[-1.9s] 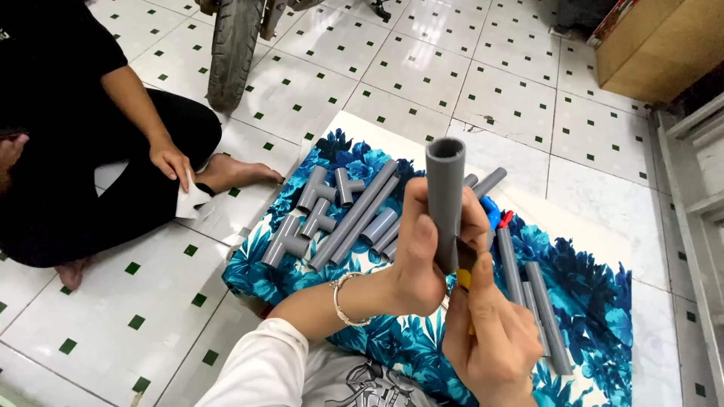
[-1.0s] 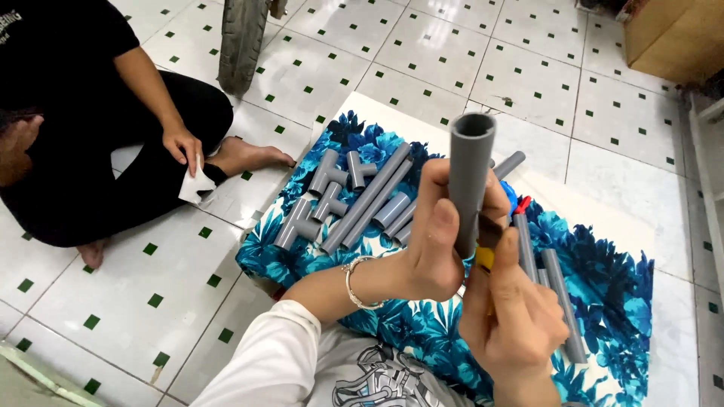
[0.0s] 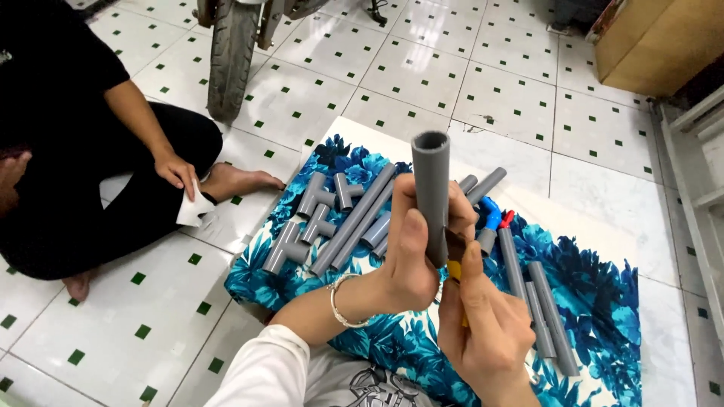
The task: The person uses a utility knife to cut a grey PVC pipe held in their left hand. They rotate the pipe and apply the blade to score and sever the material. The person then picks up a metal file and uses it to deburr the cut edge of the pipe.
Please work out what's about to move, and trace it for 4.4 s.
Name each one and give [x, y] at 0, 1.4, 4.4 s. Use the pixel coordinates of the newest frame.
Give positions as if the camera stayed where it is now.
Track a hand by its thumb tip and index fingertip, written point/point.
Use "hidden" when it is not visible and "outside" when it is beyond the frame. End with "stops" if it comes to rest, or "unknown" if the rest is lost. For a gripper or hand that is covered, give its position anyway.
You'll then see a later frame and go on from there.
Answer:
short grey PVC pipe: [433, 203] [430, 208] [448, 190]
left hand: [419, 218]/[446, 199] [417, 227]/[445, 203] [430, 178]/[478, 192]
right hand: [453, 278]/[469, 242] [453, 278]/[472, 240] [641, 362]/[626, 361]

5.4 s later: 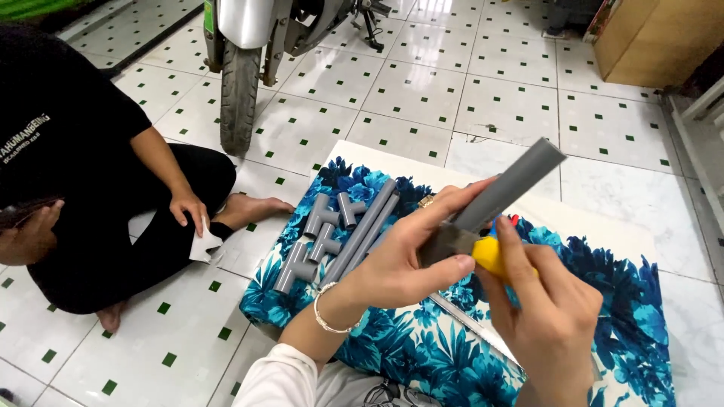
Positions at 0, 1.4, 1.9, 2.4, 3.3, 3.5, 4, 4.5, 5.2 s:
short grey PVC pipe: [494, 200] [489, 217] [480, 205] [488, 212] [489, 221] [489, 227] [478, 222] [420, 311] [414, 302]
yellow utility knife: [492, 256] [497, 258] [547, 258] [481, 267] [483, 269] [494, 267] [585, 220] [492, 296] [498, 294]
long flat metal file: [481, 331] [481, 331] [481, 331] [481, 331] [481, 331] [481, 331] [481, 331] [481, 331] [483, 284]
left hand: [464, 269]/[490, 190] [478, 268]/[491, 202] [481, 274]/[481, 184] [468, 281]/[484, 196] [476, 277]/[488, 204] [480, 275]/[489, 214] [457, 254]/[471, 210] [412, 318]/[420, 304] [407, 306]/[416, 290]
right hand: [482, 260]/[504, 220] [491, 254]/[517, 221] [524, 247]/[575, 220] [479, 268]/[499, 230] [480, 264]/[505, 232] [490, 261]/[526, 230] [569, 228]/[592, 193] [496, 300]/[493, 282] [482, 300]/[475, 291]

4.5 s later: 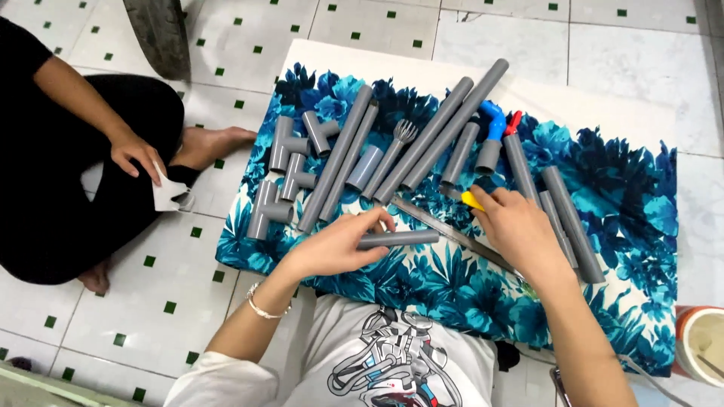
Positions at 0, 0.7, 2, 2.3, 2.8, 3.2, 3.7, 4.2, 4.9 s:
short grey PVC pipe: [390, 240] [385, 229] [388, 237] [390, 237] [390, 239] [387, 236] [386, 240] [387, 225] [387, 237]
long flat metal file: [462, 239] [458, 215] [499, 249] [504, 252] [493, 246] [495, 247] [492, 247] [496, 248] [502, 246]
left hand: [383, 249]/[391, 231] [378, 234]/[386, 215] [378, 247]/[382, 230] [375, 243]/[379, 228] [382, 247]/[383, 222] [377, 244]/[377, 227] [373, 245]/[374, 231] [372, 227]/[372, 221] [376, 243]/[379, 231]
right hand: [478, 209]/[475, 190] [462, 213]/[454, 203] [476, 248]/[453, 222] [476, 245]/[456, 225] [468, 241]/[443, 221] [467, 241]/[450, 221] [464, 240]/[447, 220] [467, 242]/[445, 220] [473, 241]/[455, 218]

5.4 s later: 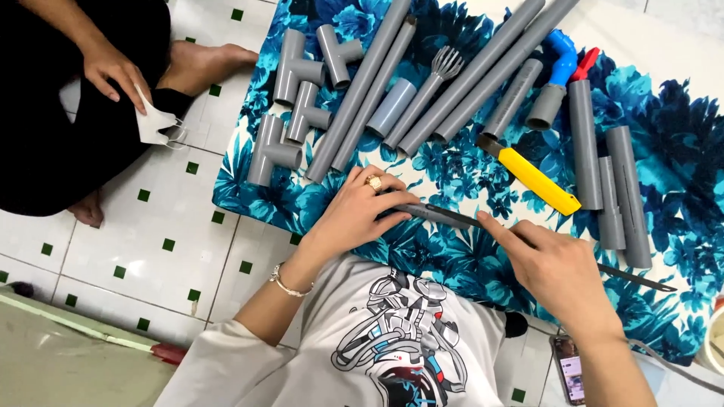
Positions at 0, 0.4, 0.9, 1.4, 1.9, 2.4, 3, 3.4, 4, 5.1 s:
short grey PVC pipe: [423, 211] [422, 211] [423, 210] [425, 210] [427, 212] [426, 210] [427, 212] [427, 210] [411, 209] [442, 199]
long flat metal file: [550, 248] [554, 249] [553, 248] [551, 249] [550, 250] [550, 249] [550, 252] [551, 250] [537, 247] [523, 353]
left hand: [406, 219]/[416, 204] [407, 218]/[416, 203] [408, 218]/[417, 203] [407, 217]/[417, 202] [409, 218]/[418, 203] [408, 217]/[419, 202] [410, 219]/[419, 204] [410, 218]/[420, 203] [399, 222]/[408, 199] [423, 318]/[456, 191]
right hand: [516, 245]/[487, 210] [522, 248]/[482, 210] [522, 249]/[482, 213] [521, 249]/[483, 212] [520, 250]/[482, 213] [522, 248]/[483, 212] [523, 250]/[483, 213] [524, 247]/[486, 213] [506, 241]/[499, 209] [537, 328]/[601, 250]

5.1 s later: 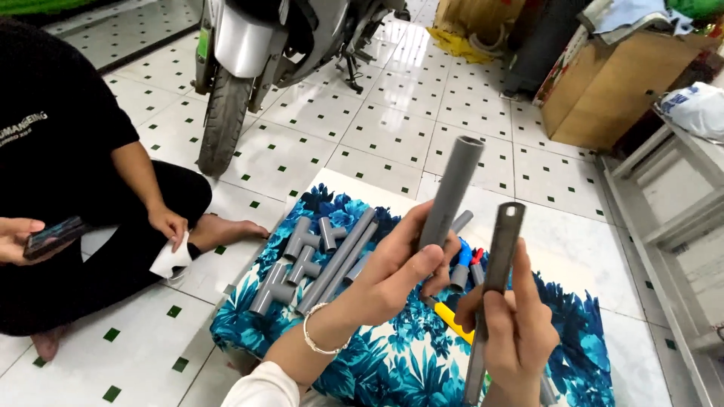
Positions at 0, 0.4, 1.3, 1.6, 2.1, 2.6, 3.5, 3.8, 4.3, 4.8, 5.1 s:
short grey PVC pipe: [447, 201] [449, 207] [471, 207] [480, 201] [475, 200] [471, 203] [455, 205] [462, 215] [469, 199] [473, 201] [475, 201]
left hand: [437, 254]/[452, 202] [429, 233]/[468, 212] [436, 225]/[508, 185] [445, 212]/[522, 199] [442, 210]/[508, 211] [445, 224]/[502, 213] [441, 228]/[487, 218] [445, 241]/[491, 223] [445, 219]/[498, 158] [448, 224]/[501, 154] [452, 222]/[502, 158]
right hand: [497, 296]/[518, 240] [492, 296]/[518, 235] [483, 292]/[519, 237] [478, 292]/[510, 241] [480, 294]/[518, 245] [480, 294]/[514, 251] [486, 285]/[506, 248] [487, 281]/[513, 243] [490, 288]/[520, 252] [492, 287]/[517, 250] [491, 285]/[513, 248]

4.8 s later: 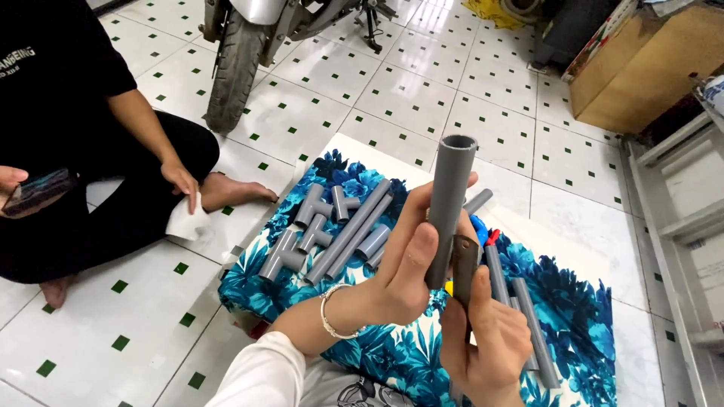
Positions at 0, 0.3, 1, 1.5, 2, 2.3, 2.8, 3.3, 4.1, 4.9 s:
short grey PVC pipe: [447, 213] [447, 213] [447, 217] [436, 207] [440, 206] [432, 203] stops
long flat metal file: [460, 319] [458, 316] [461, 316] [456, 315] [459, 309] [454, 309] [453, 309] [452, 307] stops
left hand: [428, 229]/[466, 177] [430, 228]/[467, 180] [433, 232]/[466, 187] [423, 223]/[456, 176] [426, 223]/[457, 175] [419, 221]/[449, 174] [416, 216]/[449, 172] [416, 216]/[451, 170] [420, 217]/[449, 172] [417, 219]/[447, 177]
right hand: [453, 301]/[475, 264] [452, 299]/[471, 263] [454, 299]/[472, 263] [450, 298]/[467, 259] [451, 291]/[470, 254] [446, 291]/[465, 255] [444, 291]/[463, 253] [444, 288]/[464, 252] [443, 284]/[464, 249] [442, 282]/[462, 248]

